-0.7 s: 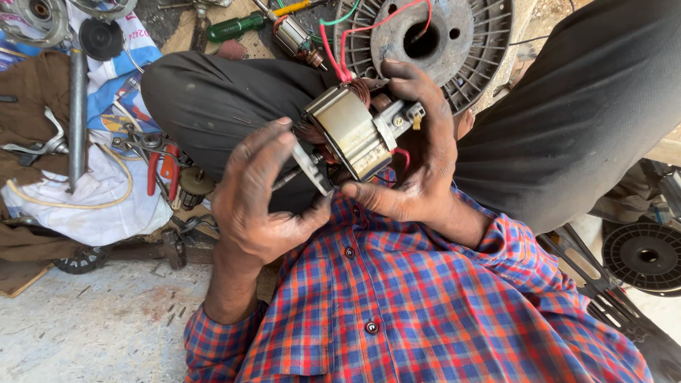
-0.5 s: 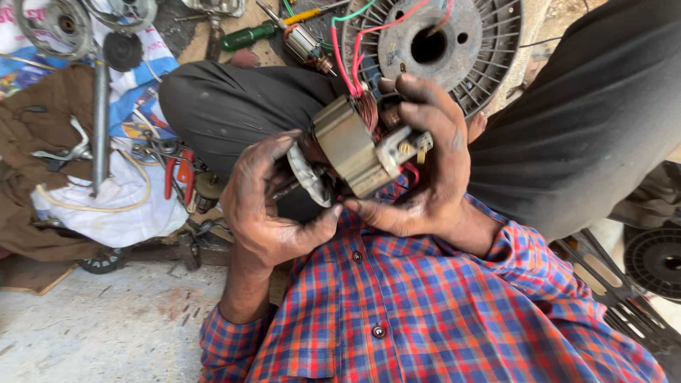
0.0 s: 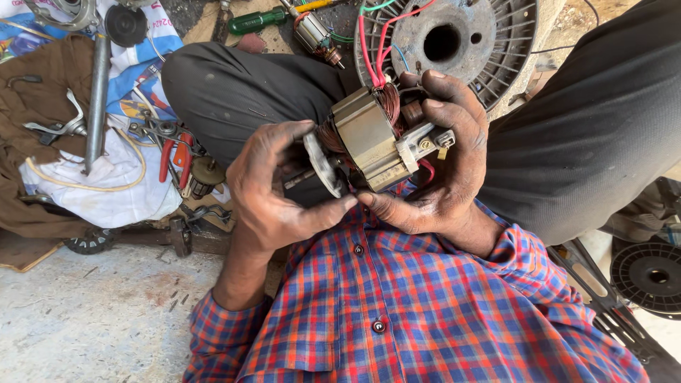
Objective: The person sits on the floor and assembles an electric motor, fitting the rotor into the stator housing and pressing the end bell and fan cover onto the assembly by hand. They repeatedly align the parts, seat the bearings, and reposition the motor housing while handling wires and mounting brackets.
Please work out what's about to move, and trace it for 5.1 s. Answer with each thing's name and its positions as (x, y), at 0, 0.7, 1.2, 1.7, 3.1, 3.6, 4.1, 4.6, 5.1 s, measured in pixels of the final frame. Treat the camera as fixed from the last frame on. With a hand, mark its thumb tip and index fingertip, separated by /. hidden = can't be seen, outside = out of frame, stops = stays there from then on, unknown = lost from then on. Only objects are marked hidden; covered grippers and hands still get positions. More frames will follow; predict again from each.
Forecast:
electric motor with white fan and coloured wires: (369, 141) (387, 134) (374, 145) (356, 162) (381, 121) (393, 126) (405, 130) (416, 118) (401, 114)
left hand: (349, 200)/(303, 125) (330, 212)/(306, 105) (346, 202)/(315, 117) (346, 214)/(339, 119) (390, 171)/(348, 87) (385, 191)/(338, 110) (395, 202)/(337, 114) (414, 179)/(354, 99) (400, 181)/(360, 100)
right hand: (360, 202)/(432, 104) (382, 192)/(453, 89) (368, 206)/(438, 104) (365, 227)/(393, 163) (420, 154)/(434, 47) (465, 118)/(407, 89) (469, 158)/(440, 95) (483, 128)/(436, 86) (471, 108)/(401, 97)

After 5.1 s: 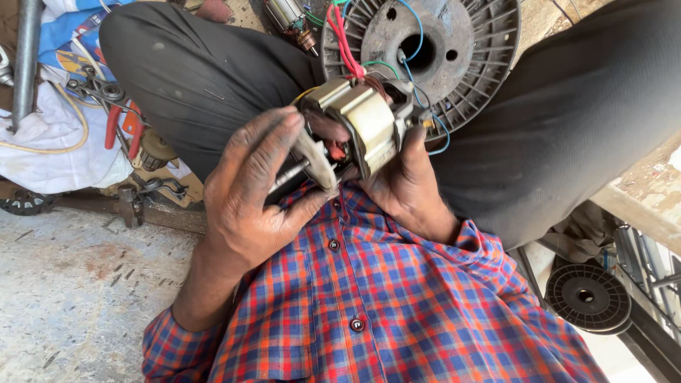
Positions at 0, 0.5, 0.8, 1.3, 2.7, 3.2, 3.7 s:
electric motor with white fan and coloured wires: (351, 128) (323, 145) (320, 126) hidden (180, 95) (273, 105) (260, 79)
left hand: (340, 198)/(296, 119) (326, 202)/(262, 126) (330, 190)/(227, 82) unknown
right hand: (423, 130)/(360, 103) (401, 118)/(332, 112) (414, 97)/(322, 100) outside (402, 56)/outside (457, 130)/(304, 46) (309, 158)/(294, 74)

